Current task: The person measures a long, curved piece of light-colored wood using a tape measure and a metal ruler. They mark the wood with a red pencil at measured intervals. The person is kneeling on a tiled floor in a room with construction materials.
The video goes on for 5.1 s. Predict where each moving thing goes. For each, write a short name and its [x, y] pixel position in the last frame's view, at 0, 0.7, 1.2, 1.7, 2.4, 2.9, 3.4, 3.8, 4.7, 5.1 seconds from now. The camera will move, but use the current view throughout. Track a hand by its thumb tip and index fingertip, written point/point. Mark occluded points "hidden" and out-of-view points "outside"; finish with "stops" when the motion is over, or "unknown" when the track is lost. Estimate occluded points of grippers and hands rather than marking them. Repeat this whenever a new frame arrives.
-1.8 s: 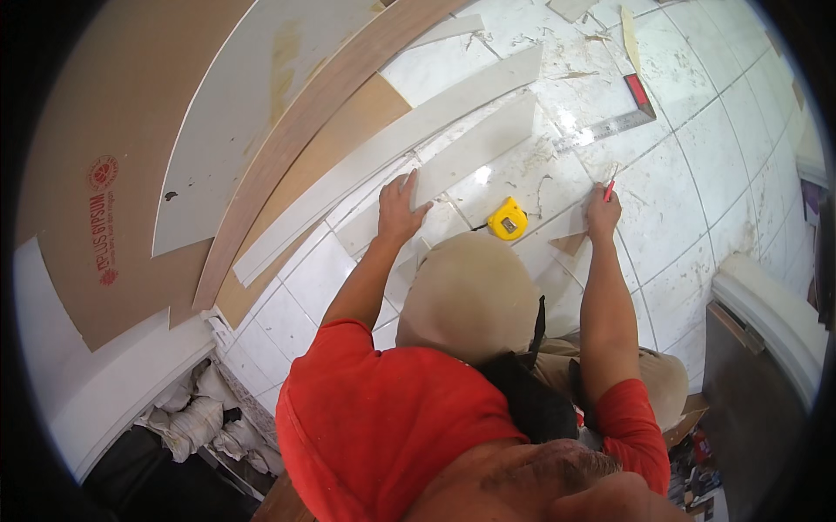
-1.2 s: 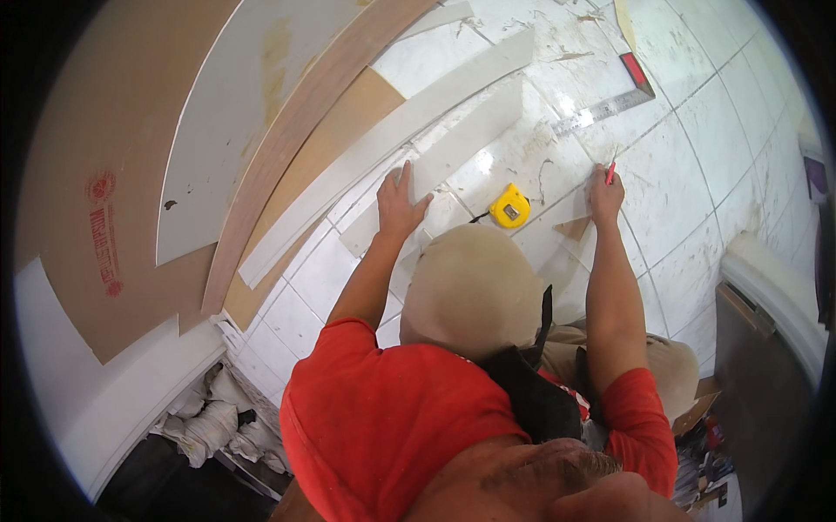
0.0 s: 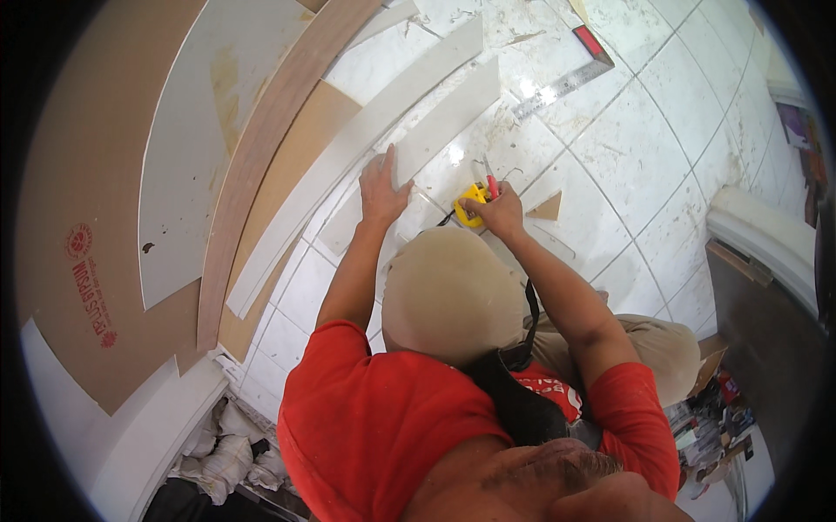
yellow tape measure: [470, 206] [532, 188] [524, 169] [455, 197] [472, 192] [486, 210] stops
red utility knife: [492, 184] [553, 164] [550, 146] [533, 150] [504, 168] [505, 181] [520, 156] [510, 162] [593, 162] [626, 192]
pale strip with angled end: [414, 150] [425, 157] [418, 155] [416, 158] [416, 158] [419, 155] [433, 162] [434, 159] [529, 130] [584, 148]
left hand: [411, 183]/[391, 146] [415, 190]/[402, 151] [458, 195]/[428, 139] [466, 190]/[460, 179] [442, 160]/[463, 166] [426, 180]/[409, 138] [426, 190]/[415, 148] [424, 188]/[412, 147] [519, 160]/[540, 124] [443, 162]/[438, 131]
right hand: [465, 201]/[493, 192] [534, 188]/[540, 175] [528, 165]/[529, 152] [521, 150]/[520, 158] [482, 189]/[480, 178] [495, 201]/[499, 192] [504, 161]/[512, 152] [495, 166]/[503, 148] [581, 157]/[589, 166] [617, 184]/[619, 202]

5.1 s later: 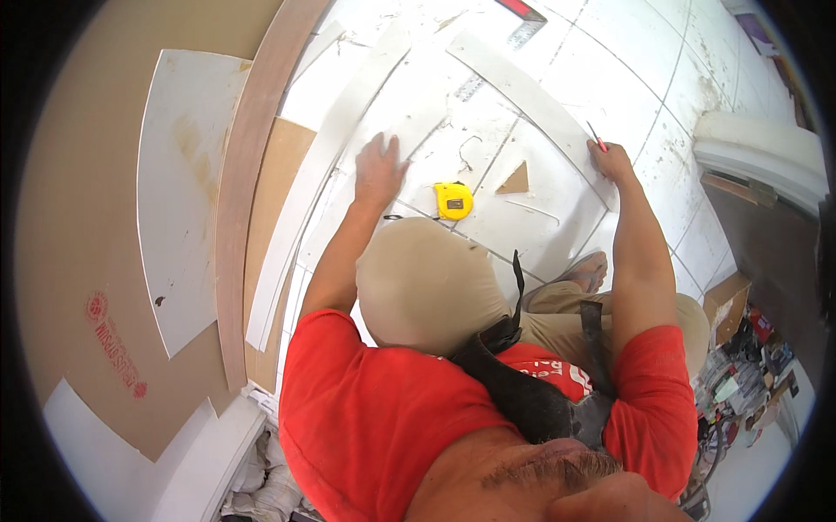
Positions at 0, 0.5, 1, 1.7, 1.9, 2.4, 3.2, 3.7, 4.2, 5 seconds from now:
yellow tape measure: [452, 200] [452, 200] [461, 204] [400, 181] [421, 191] [431, 195] [404, 210] [408, 207] stops
red utility knife: [601, 145] [602, 146] [542, 121] [524, 127] [517, 129] [504, 126] [579, 122] [629, 133] [637, 129] [634, 127]
pale strip with angled end: [546, 112] [538, 113] [539, 117] [508, 129] [512, 127] [510, 116] stops
white narrow strip: [363, 180] [315, 175] [299, 197] stops
left hand: [406, 163]/[393, 136] [354, 147]/[324, 121] [466, 218]/[468, 188] [373, 165]/[405, 153] [415, 171]/[428, 164] [438, 184]/[423, 169] [422, 195]/[415, 187] [417, 183]/[408, 193] [416, 180]/[400, 183] [420, 176]/[403, 182]
right hand: [588, 140]/[596, 158] [588, 145]/[598, 155] [542, 140]/[557, 108] [540, 132]/[522, 107] [531, 137]/[518, 108] [490, 139]/[491, 125] [557, 115]/[559, 111] [615, 116]/[613, 115] [620, 111]/[618, 113] [616, 110]/[617, 112]

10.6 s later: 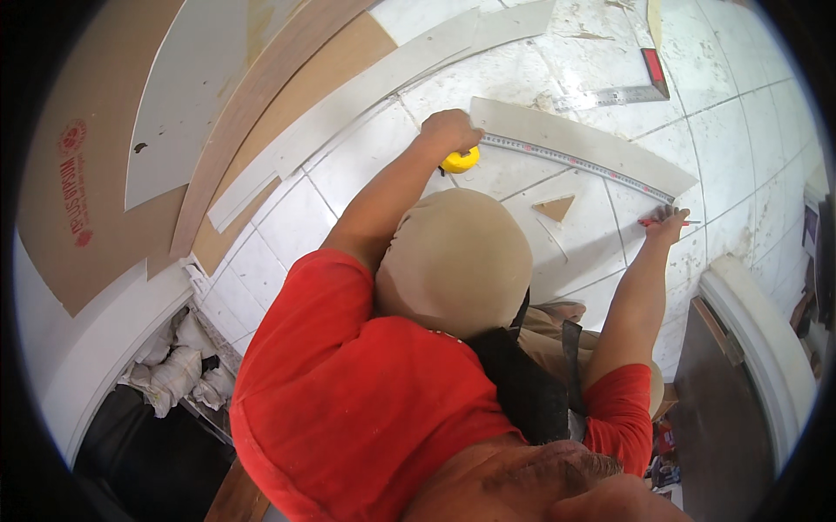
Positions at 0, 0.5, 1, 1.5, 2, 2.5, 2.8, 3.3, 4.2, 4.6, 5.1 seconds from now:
red utility knife: [669, 222] [671, 216] [701, 221] [635, 225] [634, 238] stops
left hand: [482, 135]/[461, 131] [481, 130]/[462, 127] [482, 130]/[461, 129] [478, 127]/[456, 116] stops
right hand: [688, 210]/[673, 203] [713, 207]/[696, 198] [703, 215]/[698, 218] [630, 224]/[637, 230] [631, 236]/[637, 239] stops

